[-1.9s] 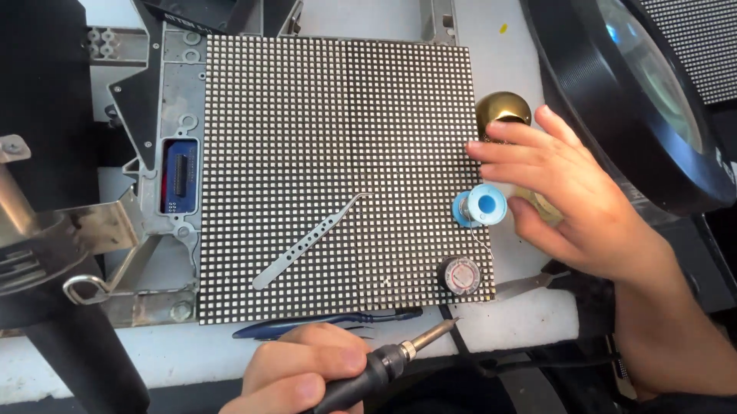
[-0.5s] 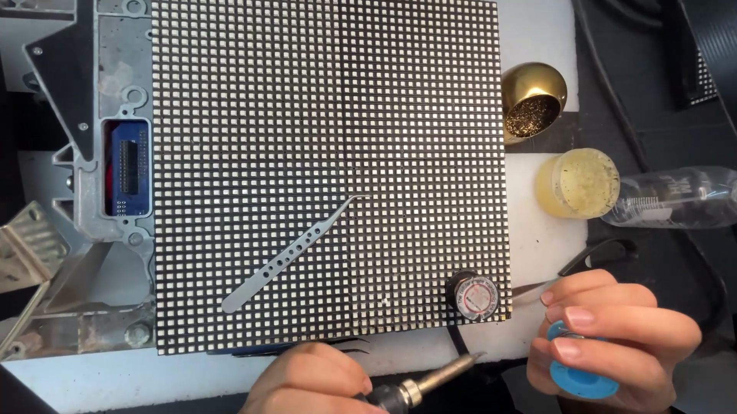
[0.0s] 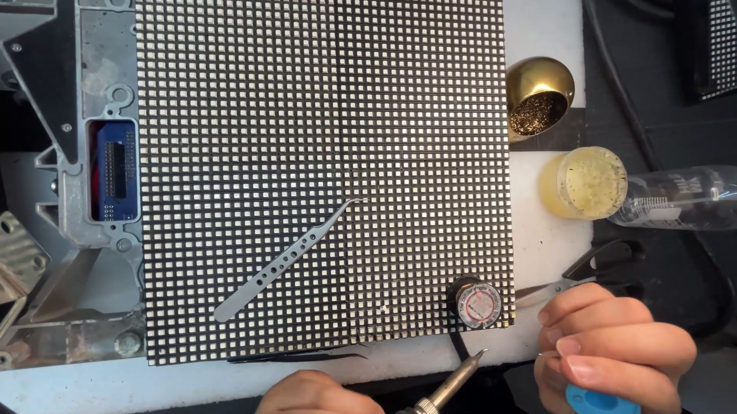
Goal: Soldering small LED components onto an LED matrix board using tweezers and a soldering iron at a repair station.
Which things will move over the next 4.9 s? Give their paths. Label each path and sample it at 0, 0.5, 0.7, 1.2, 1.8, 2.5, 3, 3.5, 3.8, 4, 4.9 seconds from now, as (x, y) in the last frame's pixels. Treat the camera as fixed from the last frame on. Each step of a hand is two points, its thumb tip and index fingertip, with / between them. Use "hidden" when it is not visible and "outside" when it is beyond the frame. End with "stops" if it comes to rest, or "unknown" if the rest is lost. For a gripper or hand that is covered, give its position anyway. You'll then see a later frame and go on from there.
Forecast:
soldering iron: (405, 410) (414, 403) (412, 403) (419, 402) (419, 402) (417, 404) stops
blue solder wire spool: (599, 398) (580, 388) (566, 387) (546, 386) (561, 384) (550, 383) (543, 385) (541, 385) (540, 385) (540, 386) (604, 340)
right hand: (544, 354)/(568, 363) (532, 348)/(580, 363) (517, 353)/(563, 360) (496, 349)/(537, 359) (508, 348)/(548, 354) (509, 328)/(543, 359) (496, 335)/(534, 363) (496, 334)/(531, 364) (497, 337)/(532, 366) (497, 336)/(534, 367) (594, 369)/(622, 315)

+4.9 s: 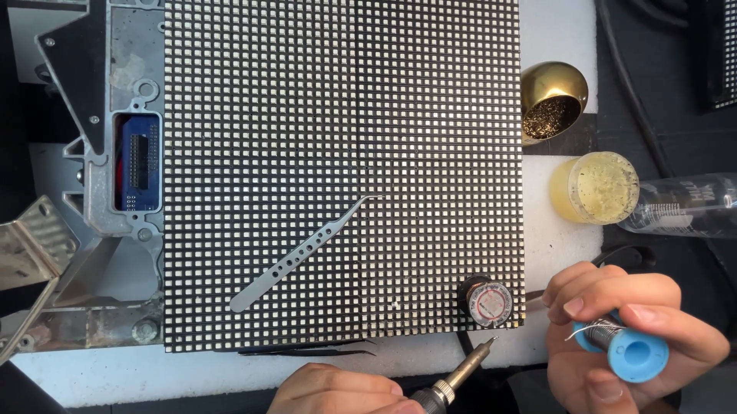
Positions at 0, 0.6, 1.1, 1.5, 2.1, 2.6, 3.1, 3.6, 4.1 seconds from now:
blue solder wire spool: (618, 343) (563, 299) (535, 273) stops
right hand: (609, 371)/(638, 319) (563, 317)/(597, 268) (588, 355)/(601, 324) (567, 383)/(503, 333) (553, 388)/(486, 325) (545, 364)/(489, 325) (556, 378)/(491, 322) (556, 377)/(491, 322) (554, 371)/(492, 323)

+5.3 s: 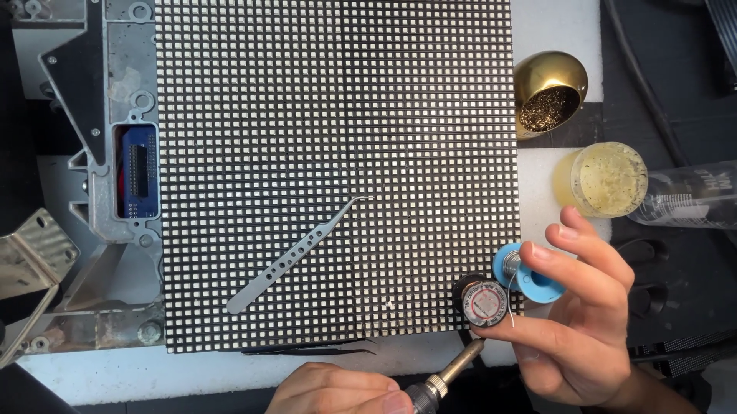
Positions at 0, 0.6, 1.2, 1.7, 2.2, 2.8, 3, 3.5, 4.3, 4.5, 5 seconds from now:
soldering iron: (421, 399) (421, 399) (420, 400) (420, 399) (420, 399) (420, 399) (424, 402) (419, 412) (401, 409) (399, 409) (392, 409)
left hand: (404, 405)/(406, 402) (397, 407)/(405, 402) (394, 406)/(403, 401) (393, 407)/(404, 403) (394, 409)/(403, 404) (389, 407)/(401, 402) (401, 410)/(408, 404) outside/(402, 412) outside/(383, 412) outside outside/(371, 412)
right hand: (544, 379)/(484, 323) (546, 385)/(484, 322) (543, 383)/(485, 323) (542, 383)/(485, 323) (542, 381)/(484, 320) (536, 367)/(484, 323) (536, 364)/(486, 322) (565, 365)/(501, 335) (540, 408)/(517, 374) (525, 406)/(507, 375) (507, 391)/(496, 373)

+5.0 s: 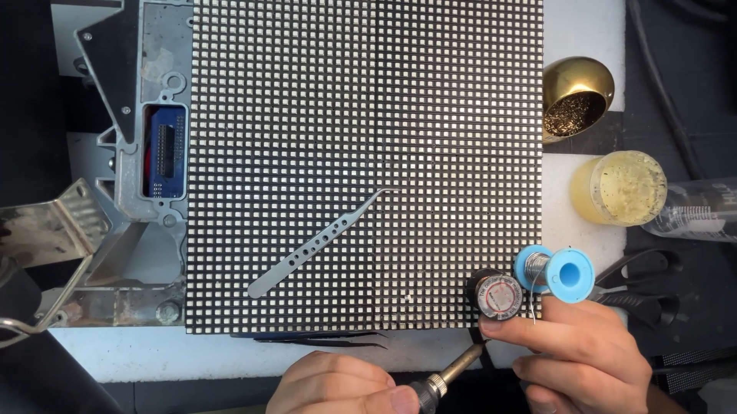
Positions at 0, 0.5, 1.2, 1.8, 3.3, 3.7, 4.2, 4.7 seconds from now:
soldering iron: (423, 397) (420, 391) (382, 378) (391, 389) (399, 373) stops
left hand: (403, 403)/(400, 398) (397, 401)/(398, 394) (357, 404)/outside (364, 398)/(365, 408) (361, 411)/(296, 395) stops

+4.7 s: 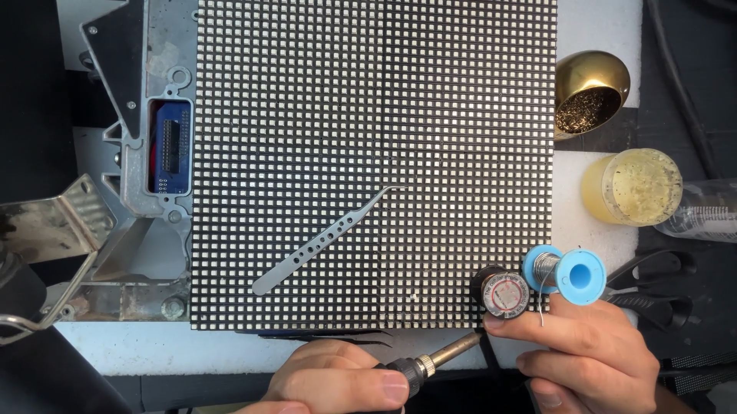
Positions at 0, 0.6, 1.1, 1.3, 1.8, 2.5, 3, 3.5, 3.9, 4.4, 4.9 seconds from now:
soldering iron: (404, 376) (408, 382) (409, 396) (407, 401) outside hidden hidden hidden hidden hidden hidden
silver curved tweezers: (321, 239) (321, 239) (321, 239) (321, 239) (321, 239) (321, 239) (321, 239) (321, 239) (321, 239) (336, 267) (306, 346)
left hand: outside/(301, 397) outside/(311, 400) (371, 410)/outside outside outside unknown
right hand: (544, 375)/(522, 369) (545, 376)/(521, 369) (551, 389)/(526, 370) (572, 391)/(547, 381) outside/(597, 404) (510, 268)/(515, 263) outside outside outside outside outside/(599, 412)

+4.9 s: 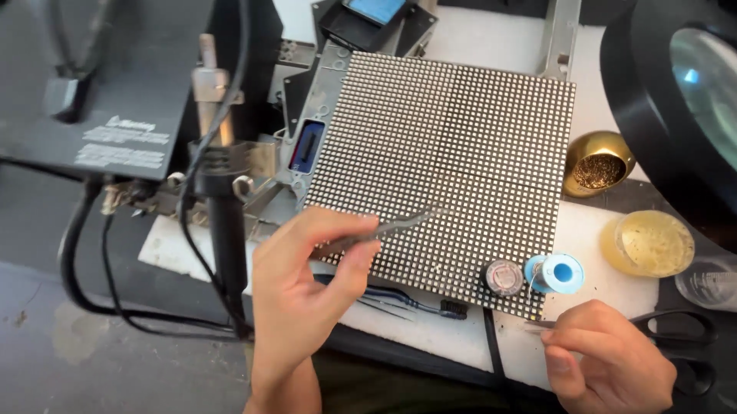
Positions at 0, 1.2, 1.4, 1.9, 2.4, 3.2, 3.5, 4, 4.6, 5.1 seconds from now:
silver curved tweezers: (374, 232) (388, 285) (386, 284) (433, 314) (484, 347) (384, 292) (384, 291) (435, 317) (447, 314) (461, 343)
tiny white LED component: (436, 268) (436, 268) (436, 268) (436, 268) (436, 268) (436, 268) (428, 270) (507, 344) (515, 360) (515, 360)
left hand: (369, 242)/(371, 227) (424, 255)/(415, 237) (423, 255)/(415, 237) (446, 345)/(486, 343) (439, 344)/(476, 335) (417, 266)/(416, 249) (419, 265)/(416, 250) (487, 302)/(479, 297) (501, 306)/(494, 293) (510, 321)/(506, 311)
right hand: (553, 343)/(548, 342) (537, 361)/(532, 334) (535, 364)/(531, 335) (518, 355)/(504, 333) (514, 366)/(519, 359) (528, 371)/(533, 386) (527, 377)/(535, 382) (514, 354)/(521, 324) (530, 341)/(529, 329) (531, 342)/(529, 327)

